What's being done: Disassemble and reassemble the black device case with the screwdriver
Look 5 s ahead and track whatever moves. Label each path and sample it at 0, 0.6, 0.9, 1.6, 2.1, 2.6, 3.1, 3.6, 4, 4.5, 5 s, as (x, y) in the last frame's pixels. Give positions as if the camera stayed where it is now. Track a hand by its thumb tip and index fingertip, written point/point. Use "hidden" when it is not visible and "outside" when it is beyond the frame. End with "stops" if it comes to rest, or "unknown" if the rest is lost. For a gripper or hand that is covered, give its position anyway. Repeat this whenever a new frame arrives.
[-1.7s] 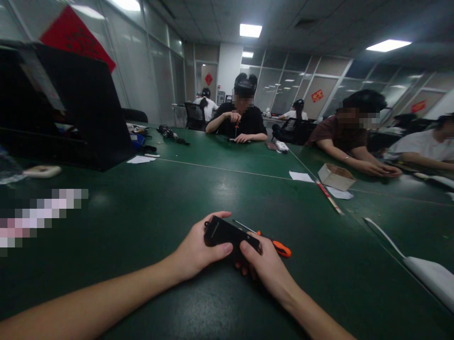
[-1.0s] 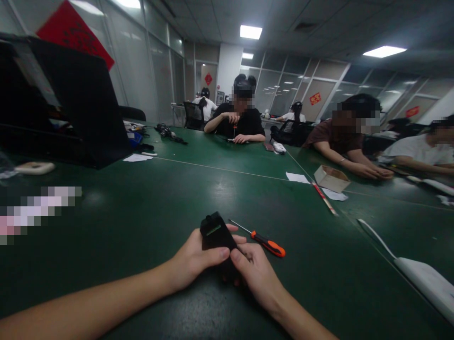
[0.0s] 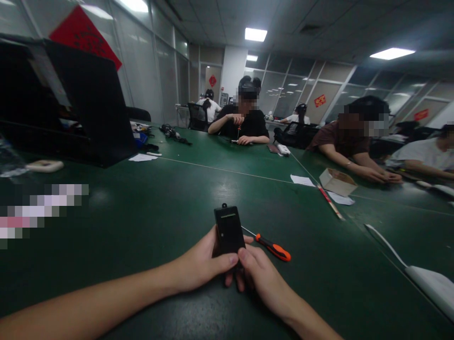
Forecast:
black device case with green circuit board: (229, 233) (219, 218) (218, 216) (214, 214) (212, 215) (213, 215) (214, 215) (215, 215) (215, 216) (216, 218) (217, 220)
flat black cover plate: (231, 234) (219, 216) (218, 214) (216, 214) (217, 214) (217, 215) (218, 216) (221, 217) (223, 218) (223, 220) (226, 223)
orange and black screwdriver: (272, 247) (272, 247) (264, 244) (262, 271) (262, 268) (263, 265) (263, 264) (262, 265) (263, 263) (265, 265) (266, 267)
left hand: (242, 257)/(246, 235) (229, 235)/(232, 224) (229, 238)/(230, 222) (220, 236)/(225, 222) (226, 235)/(223, 227) (226, 235)/(220, 230) (227, 234)/(220, 228) (226, 234)/(219, 228) (227, 235)/(220, 230) (227, 237)/(220, 231) (227, 239)/(223, 231)
right hand: (235, 245)/(222, 262) (231, 250)/(221, 282) (257, 248)/(256, 235) (253, 268)/(243, 258) (254, 262)/(243, 260) (253, 260)/(243, 259) (254, 260)/(243, 257) (255, 254)/(246, 254) (254, 253)/(247, 252) (253, 258)/(248, 258) (252, 262)/(247, 260)

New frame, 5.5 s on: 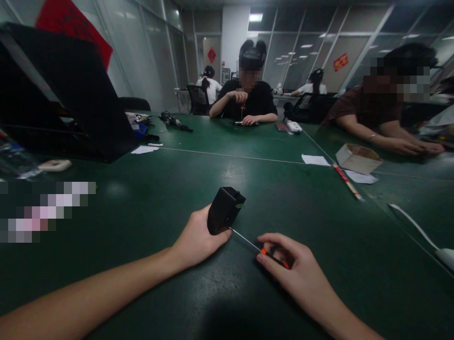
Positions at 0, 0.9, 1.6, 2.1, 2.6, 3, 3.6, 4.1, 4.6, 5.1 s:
black device case with green circuit board: (223, 210) (224, 210) (226, 211) (226, 215) (228, 218) (228, 220) stops
flat black cover plate: (233, 213) (235, 212) (237, 214) (238, 216) (238, 221) (238, 222) (239, 222) stops
orange and black screwdriver: (274, 258) (272, 257) (270, 260) (271, 261) (268, 261) (273, 265) (273, 266) (270, 265) (274, 269) (270, 271)
left hand: (231, 230)/(227, 222) (234, 223)/(229, 221) (236, 224)/(232, 218) (234, 227)/(231, 223) (232, 231)/(234, 203) (234, 233)/(235, 205) (235, 234)/(233, 210) (234, 237)/(234, 213) (232, 238)/(234, 205) (235, 240)/(233, 206)
right hand: (257, 253)/(255, 243) (262, 252)/(251, 243) (260, 258)/(248, 246) (256, 258)/(247, 247) (256, 253)/(246, 247) (254, 260)/(243, 244) (253, 260)/(244, 243) (254, 259)/(245, 254) (250, 267)/(242, 256) (261, 255)/(247, 258)

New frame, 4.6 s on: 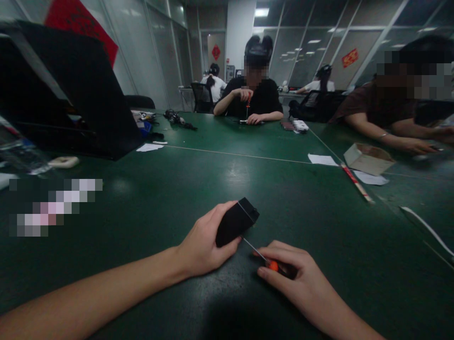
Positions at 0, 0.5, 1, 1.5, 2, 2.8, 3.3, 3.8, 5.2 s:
black device case with green circuit board: (235, 222) (236, 221) (240, 235) (247, 251) (246, 254) (238, 237) stops
flat black cover plate: (246, 227) (244, 225) (242, 235) (247, 248) (246, 249) (237, 232) stops
orange and black screwdriver: (280, 270) (276, 272) (285, 262) (287, 266) (289, 251) (298, 221) (308, 218) (304, 220) (283, 235)
left hand: (237, 237)/(240, 204) (240, 239)/(238, 205) (238, 228)/(246, 222) (250, 256)/(239, 208) (252, 273)/(253, 241) (244, 246)/(245, 221) stops
right hand: (256, 267)/(247, 256) (267, 255)/(252, 258) (260, 263)/(270, 265) (264, 271)/(277, 273) (269, 244)/(269, 242) (298, 212)/(298, 207) (316, 206)/(313, 201) (313, 208)/(311, 203) (278, 236)/(276, 228)

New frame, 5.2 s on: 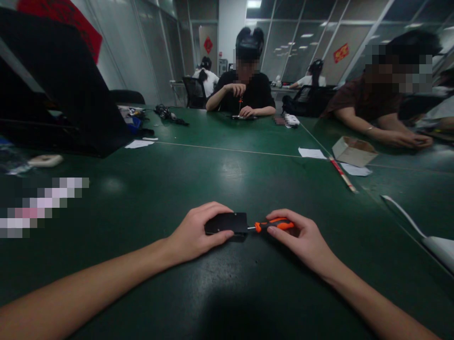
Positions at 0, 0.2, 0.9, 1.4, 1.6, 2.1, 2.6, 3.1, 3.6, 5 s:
black device case with green circuit board: (228, 230) (229, 233) (231, 243) (231, 243) (231, 242) (232, 243) (231, 243) (231, 243) (229, 237) (229, 237)
flat black cover plate: (227, 223) (229, 227) (231, 238) (231, 238) (231, 237) (232, 238) (231, 238) (231, 236) (227, 226) (223, 213)
orange and black screwdriver: (271, 225) (273, 222) (266, 230) (267, 228) (271, 225) (268, 235) (267, 232) (267, 234) (266, 233) (264, 236)
left hand: (232, 234)/(234, 216) (233, 241)/(237, 219) (234, 252)/(241, 227) (235, 253)/(242, 226) (235, 252)/(242, 226) (236, 253)/(242, 228) (235, 253)/(242, 229) (237, 249)/(241, 229) (231, 238)/(237, 217) (228, 220)/(231, 209)
right hand: (267, 226)/(265, 219) (270, 221)/(269, 216) (266, 236)/(256, 226) (264, 231)/(256, 224) (266, 227)/(262, 222) (264, 237)/(253, 230) (263, 234)/(254, 224) (263, 235)/(253, 229) (262, 235)/(253, 230) (260, 239)/(252, 223)

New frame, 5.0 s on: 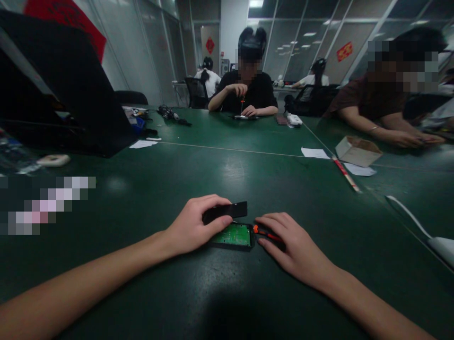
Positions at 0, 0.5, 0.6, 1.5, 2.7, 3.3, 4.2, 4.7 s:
black device case with green circuit board: (233, 235) (234, 238) (234, 238) (231, 240) (275, 231) (263, 227) (256, 235) (258, 232)
flat black cover plate: (226, 212) (233, 233) (233, 233) (227, 218) (227, 213) (230, 215) (224, 217) (228, 258)
orange and black screwdriver: (267, 235) (267, 235) (267, 236) (267, 239) (235, 260) stops
left hand: (232, 218)/(234, 208) (238, 247)/(241, 224) (237, 247)/(240, 224) (232, 222)/(235, 218) (223, 200)/(243, 208) (225, 213)/(245, 211) (224, 217)/(235, 220) (233, 253)/(243, 246)
right hand: (263, 237)/(255, 222) (261, 243)/(253, 225) (260, 242)/(253, 225) (254, 257)/(252, 226) (280, 206)/(258, 206) (275, 212)/(253, 212) (267, 226)/(259, 201) (265, 225)/(259, 200)

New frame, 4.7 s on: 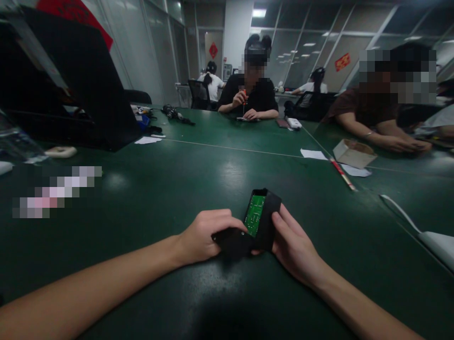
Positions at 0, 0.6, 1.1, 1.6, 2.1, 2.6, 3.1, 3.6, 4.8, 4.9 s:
flat black cover plate: (233, 244) (238, 255) (239, 256) (239, 246) (231, 205) (238, 210) (245, 210) (244, 209) (245, 213) (244, 213)
left hand: (238, 239)/(247, 233) (236, 244)/(247, 235) (239, 245)/(244, 238) (238, 241)/(245, 234) (227, 196)/(243, 200) (239, 207)/(250, 203) (247, 216)/(252, 207) (248, 215)/(251, 206) (251, 226)/(257, 202) (250, 226)/(256, 201)
right hand: (269, 213)/(262, 193) (267, 214)/(262, 194) (265, 217)/(255, 204) (259, 228)/(255, 212) (261, 223)/(262, 204) (254, 228)/(258, 207) (247, 228)/(256, 206) (246, 227)/(255, 204) (247, 233)/(250, 208) (248, 232)/(250, 208)

